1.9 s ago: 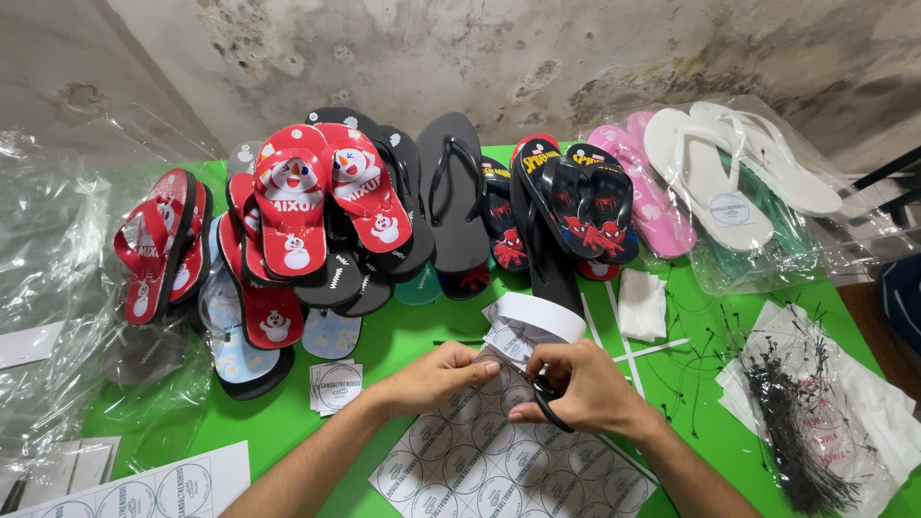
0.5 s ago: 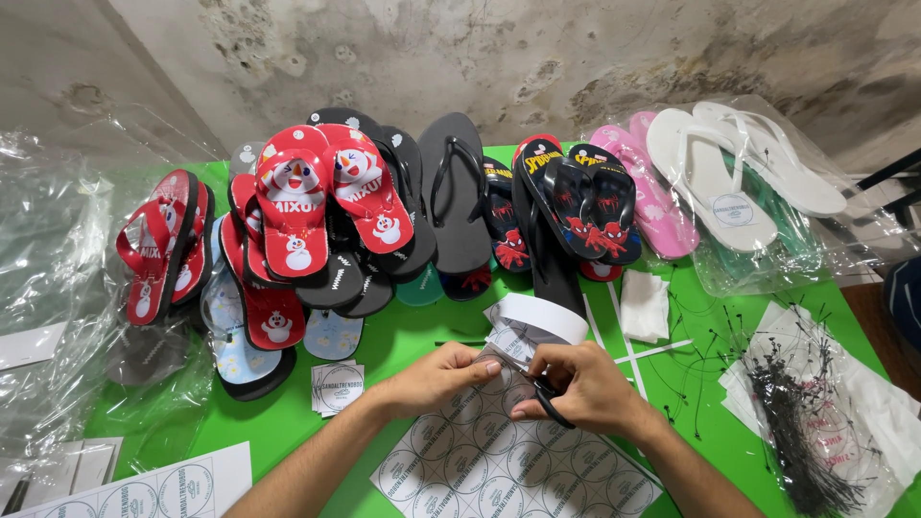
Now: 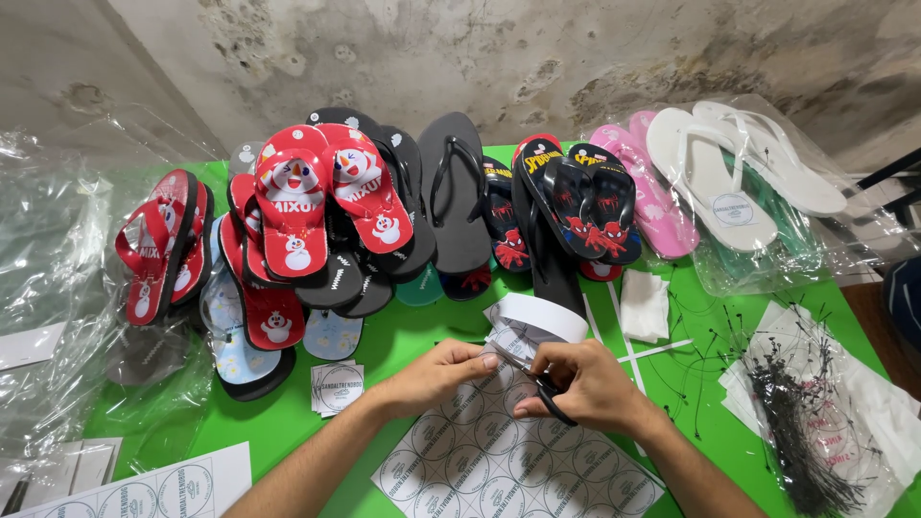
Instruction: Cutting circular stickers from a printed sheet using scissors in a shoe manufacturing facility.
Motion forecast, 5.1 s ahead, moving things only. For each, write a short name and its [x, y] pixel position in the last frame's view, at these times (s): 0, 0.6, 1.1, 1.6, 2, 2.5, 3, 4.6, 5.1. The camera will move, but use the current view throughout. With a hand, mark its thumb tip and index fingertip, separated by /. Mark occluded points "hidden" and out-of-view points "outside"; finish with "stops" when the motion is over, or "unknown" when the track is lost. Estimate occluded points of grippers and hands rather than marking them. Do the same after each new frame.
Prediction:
black-handled scissors: [540, 383] [541, 379] [540, 380] [539, 379] [538, 379] [540, 378] [597, 350] [655, 308] [648, 308]
printed sticker sheet: [514, 455] [517, 453] [516, 453] [516, 453] [515, 453] [515, 452] [528, 437] [500, 332] [499, 337]
curled white paper strip: [538, 318] [539, 318] [539, 318] [541, 318] [539, 318] [539, 318] [549, 346] stops
small stack of cut stickers: hidden hidden hidden hidden hidden hidden hidden outside [483, 489]
left hand: [497, 359]/[469, 379] [498, 354]/[483, 380] [500, 357]/[475, 381] [501, 357]/[485, 383] [500, 357]/[488, 383] [501, 357]/[490, 383] [483, 329]/[498, 331] unknown
right hand: [513, 419]/[542, 393] [517, 416]/[546, 388] [515, 415]/[543, 390] [511, 413]/[541, 387] [512, 413]/[542, 387] [514, 411]/[544, 387] [577, 380]/[574, 352] [612, 312]/[634, 299] [605, 315]/[627, 299]

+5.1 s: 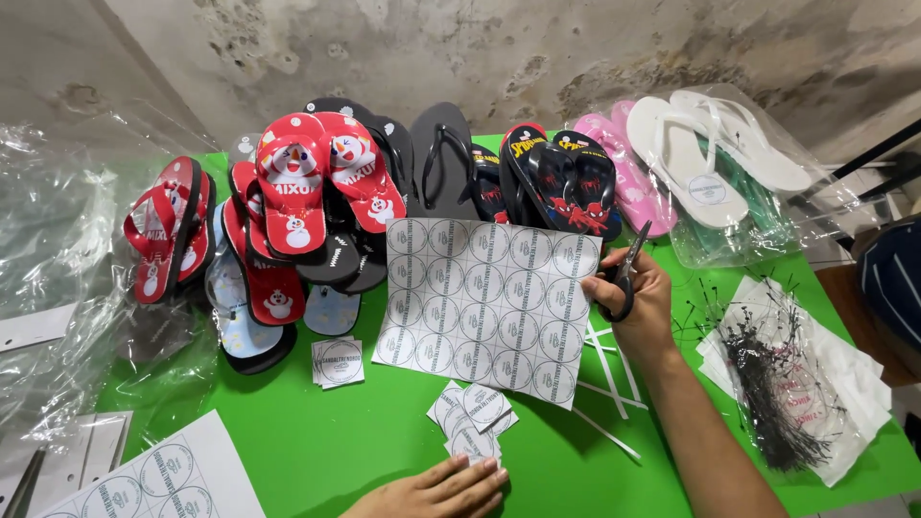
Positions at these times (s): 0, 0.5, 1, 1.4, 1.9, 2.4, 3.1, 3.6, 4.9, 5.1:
black-handled scissors: [623, 275] [632, 277] [633, 282] [616, 281] [650, 263] [659, 262] [524, 392] [507, 376] [494, 377] [493, 377]
printed sticker sheet: [486, 308] [492, 319] [501, 323] [490, 324] [509, 303] [518, 314] [464, 256] [462, 236] [474, 245] [474, 245]
small stack of cut stickers: [473, 449] [466, 418] [467, 439] stops
left hand: outside/[504, 494] [481, 503]/[507, 445] [425, 349]/[406, 288] [426, 353]/[392, 292] [434, 345]/[401, 291] [456, 376]/[471, 370] [462, 349]/[462, 349] [457, 342]/[455, 346] [467, 349]/[465, 339] [467, 350]/[466, 336]
right hand: [584, 283]/[604, 268] [595, 285]/[611, 268] [587, 296]/[612, 277] [570, 285]/[595, 264] [610, 263]/[635, 249] [624, 254]/[650, 246] [508, 427]/[511, 400] [484, 404]/[498, 393] [469, 399]/[481, 392] [469, 399]/[482, 394]

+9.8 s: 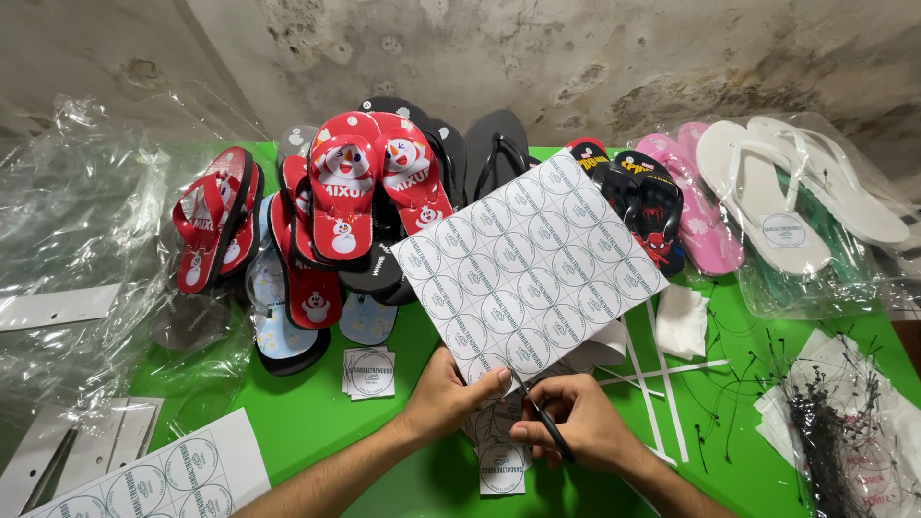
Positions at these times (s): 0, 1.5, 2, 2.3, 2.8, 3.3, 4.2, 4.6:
left hand: [508, 372]/[508, 364] [507, 369]/[506, 363] [507, 369]/[507, 360] [505, 369]/[505, 361] [499, 364]/[498, 365] [505, 371]/[492, 387] [503, 370]/[501, 368] [503, 370]/[498, 372]

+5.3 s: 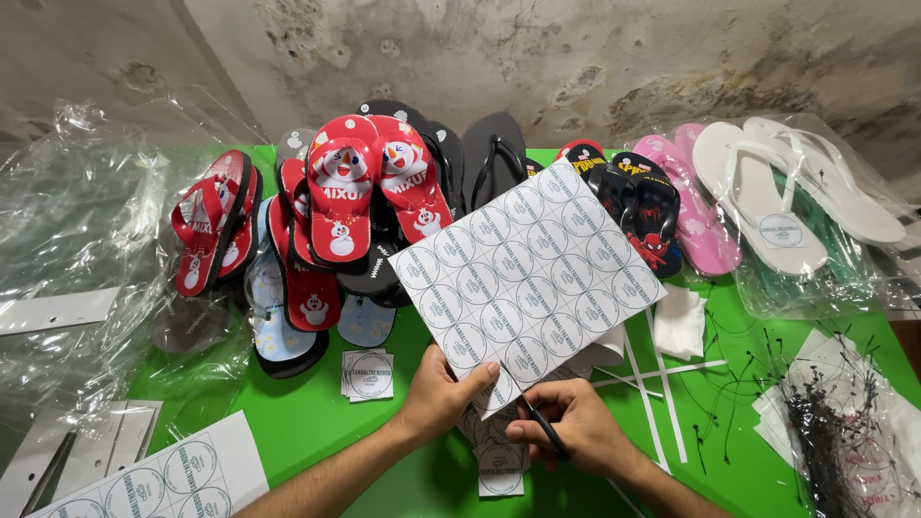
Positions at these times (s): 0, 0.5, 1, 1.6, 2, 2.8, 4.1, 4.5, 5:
black-handled scissors: [531, 410] [534, 413] [534, 413] [535, 413] [535, 413] [536, 415] [557, 418] [538, 428] [532, 414]
printed sticker sheet: [525, 285] [529, 289] [529, 289] [529, 290] [529, 291] [528, 291] [448, 265] [450, 259] [458, 267]
left hand: [496, 365]/[498, 360] [500, 371]/[504, 364] [500, 371]/[503, 360] [501, 371]/[502, 361] [502, 372]/[504, 359] [500, 373]/[503, 356] [481, 361]/[466, 402] [490, 353]/[472, 400] [503, 365]/[477, 395]
right hand: [505, 431]/[523, 428] [506, 436]/[523, 428] [506, 434]/[511, 408] [507, 434]/[517, 418] [506, 433]/[519, 423] [505, 432]/[519, 426] [524, 436]/[539, 424] [514, 458]/[533, 452] [506, 429]/[514, 427]

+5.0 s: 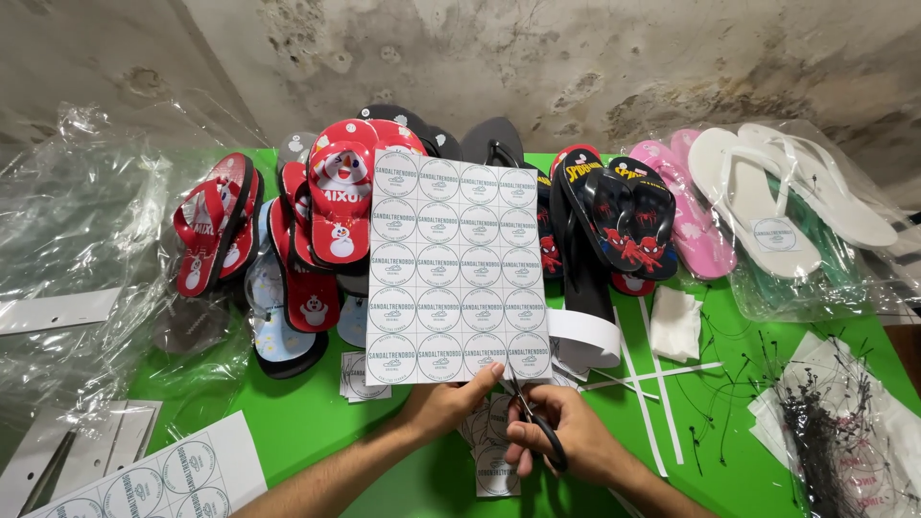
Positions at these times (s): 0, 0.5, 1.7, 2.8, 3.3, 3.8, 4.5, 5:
black-handled scissors: [530, 414] [528, 412] [547, 398] stops
left hand: [501, 367]/[476, 396] [502, 372]/[511, 384] [484, 351]/[496, 378] [482, 349]/[493, 390] stops
right hand: [504, 429]/[512, 428] [503, 424]/[511, 424] [514, 397]/[523, 399] [513, 399]/[528, 404] stops

